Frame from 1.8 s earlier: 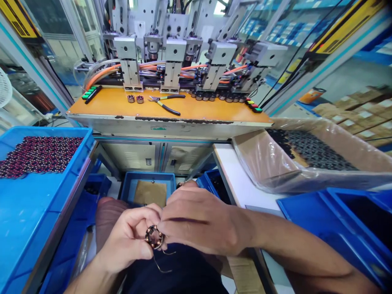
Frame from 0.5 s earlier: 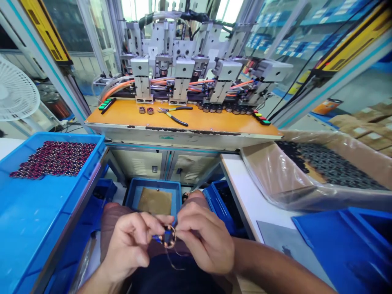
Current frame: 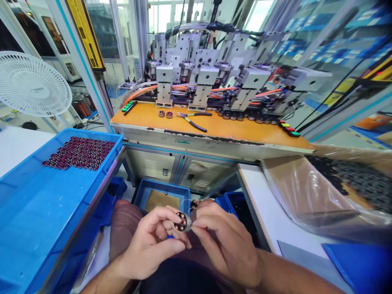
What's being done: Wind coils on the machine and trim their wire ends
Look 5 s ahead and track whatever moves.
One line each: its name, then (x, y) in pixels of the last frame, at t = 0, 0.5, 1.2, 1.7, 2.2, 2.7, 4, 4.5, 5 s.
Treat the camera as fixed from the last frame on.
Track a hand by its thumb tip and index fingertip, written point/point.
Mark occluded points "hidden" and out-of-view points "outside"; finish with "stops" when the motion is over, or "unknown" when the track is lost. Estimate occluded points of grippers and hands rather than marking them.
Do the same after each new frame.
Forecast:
copper-wound stator coil: (183, 222) (183, 231) (179, 211) (182, 219) (181, 211) (175, 210) (183, 211) (183, 210) (170, 207)
left hand: (182, 247)/(180, 227) (181, 236)/(186, 228) (176, 222)/(176, 215) (176, 212)/(187, 225) (176, 224)/(165, 210) (171, 220)/(167, 209) (180, 219)/(183, 206) (177, 221)/(186, 212) (167, 219)/(175, 214)
right hand: (199, 226)/(194, 230) (195, 233)/(190, 235) (192, 214)/(189, 218) (194, 219)/(193, 225) (194, 202)/(195, 215) (179, 219)/(188, 225) (191, 216)/(190, 219) (201, 224)/(196, 224) (187, 129)/(189, 118)

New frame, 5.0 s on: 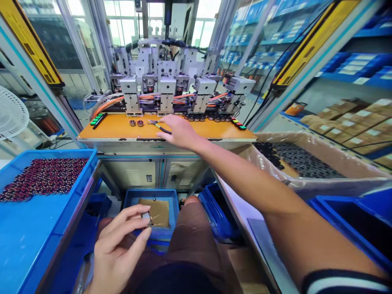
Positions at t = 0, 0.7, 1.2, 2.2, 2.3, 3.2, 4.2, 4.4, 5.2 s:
copper-wound stator coil: (146, 219) (134, 217) (138, 217) (138, 222) (136, 222) (140, 227) (124, 230) (102, 248) (28, 208)
green and black cutting pliers: (160, 126) (184, 162) (167, 240) (167, 237) (170, 240) (165, 244) (167, 155) (162, 125) (160, 129)
left hand: (146, 232)/(150, 225) (133, 226)/(135, 218) (136, 228)/(139, 219) (137, 231)/(139, 226) (135, 233)/(132, 228) (135, 241)/(126, 234) (121, 232)/(122, 222) (97, 246)/(103, 236) (35, 204)/(29, 204)
right hand: (156, 139)/(158, 128) (186, 173)/(178, 160) (176, 272)/(156, 229) (175, 265)/(165, 257) (180, 269)/(166, 256) (177, 274)/(167, 269) (171, 168)/(159, 151) (167, 133)/(166, 123) (163, 131)/(166, 128)

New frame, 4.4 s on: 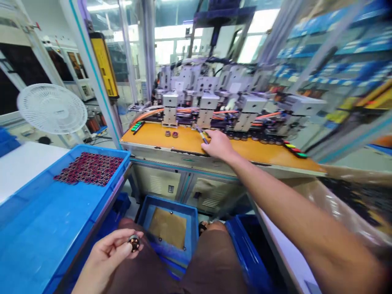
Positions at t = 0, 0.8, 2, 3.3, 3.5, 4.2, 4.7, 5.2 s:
copper-wound stator coil: (134, 243) (77, 186) hidden hidden hidden hidden hidden hidden
copper-wound stator coil: (168, 134) (168, 134) hidden (184, 242) (181, 241) (187, 246) (190, 257) (193, 260)
left hand: (131, 240)/(134, 231) (82, 184)/(78, 183) unknown
right hand: (206, 144)/(205, 134) (200, 141)/(203, 138) (197, 134)/(200, 130) (195, 259)/(200, 247) (196, 247)/(201, 250) (198, 245)/(205, 251) (205, 246)/(213, 250) (196, 243)/(203, 252)

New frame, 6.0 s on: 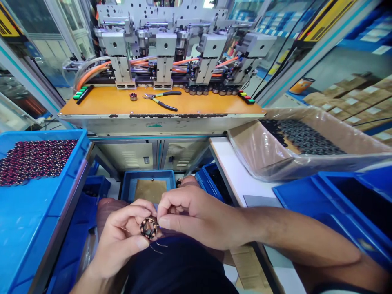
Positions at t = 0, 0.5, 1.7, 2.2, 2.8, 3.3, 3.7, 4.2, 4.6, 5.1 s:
copper-wound stator coil: (149, 228) (147, 233) (155, 216) (153, 212) (152, 207) (153, 207) (154, 214) (153, 205) (150, 203) (147, 206)
left hand: (148, 242)/(149, 216) (151, 253)/(151, 223) (157, 243)/(157, 201) (150, 235)/(143, 226) (150, 226)/(146, 213) (151, 218)/(156, 208) (138, 210)/(157, 204) (134, 213)/(140, 200) (153, 213)/(145, 203) (150, 214)/(134, 205)
right hand: (159, 221)/(162, 231) (166, 234)/(169, 240) (166, 215)/(164, 219) (164, 207)/(164, 212) (165, 207)/(163, 212) (164, 211)/(162, 214) (165, 207)/(163, 214) (163, 197)/(163, 208) (162, 201)/(162, 210) (158, 199)/(163, 211)

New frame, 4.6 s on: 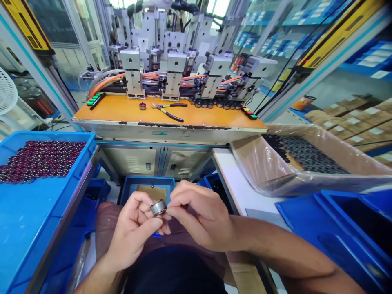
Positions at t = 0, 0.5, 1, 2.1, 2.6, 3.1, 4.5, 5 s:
copper-wound stator coil: (159, 208) (156, 211) (154, 212) (161, 206) (163, 209) (145, 203) (140, 202) (140, 201)
green and black cutting pliers: (166, 109) (166, 109) (166, 109) (166, 109) (166, 109) (166, 107) (166, 225) (168, 226)
left hand: (160, 219)/(152, 209) (157, 220)/(144, 210) (150, 215)/(147, 207) (162, 213)/(162, 203) (159, 216)/(167, 206) (144, 213)/(149, 210) (137, 212)/(141, 204) (139, 211)/(141, 203)
right hand: (171, 207)/(171, 216) (167, 205)/(171, 218) (157, 223)/(155, 215) (171, 209)/(172, 214) (176, 216)/(175, 211) (162, 116)/(163, 109) (178, 256)/(157, 213) (176, 252)/(157, 234)

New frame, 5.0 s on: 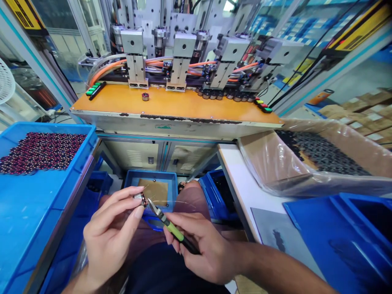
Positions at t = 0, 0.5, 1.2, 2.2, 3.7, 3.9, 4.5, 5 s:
copper-wound stator coil: (140, 199) (139, 200) (143, 206) (105, 224) hidden hidden hidden hidden
red-wound stator coil: (145, 96) (145, 96) (145, 96) (145, 96) (145, 96) (136, 90) (128, 183) (138, 200)
green and black cutting pliers: (170, 225) (177, 223) (170, 228) (177, 108) (162, 96) (162, 94) (160, 99) (160, 99)
left hand: (138, 210)/(141, 203) (139, 212)/(121, 205) (138, 218)/(124, 214) (100, 226)/(104, 214) (122, 100)/(115, 91) (140, 82)/(135, 79) (135, 186)/(116, 165) (144, 207)/(122, 180)
right hand: (177, 253)/(158, 234) (190, 253)/(165, 212) (185, 262)/(156, 230) (181, 126)/(170, 108) (160, 101)/(163, 96) (161, 97)/(163, 93) (153, 115)/(150, 101) (171, 234)/(171, 237)

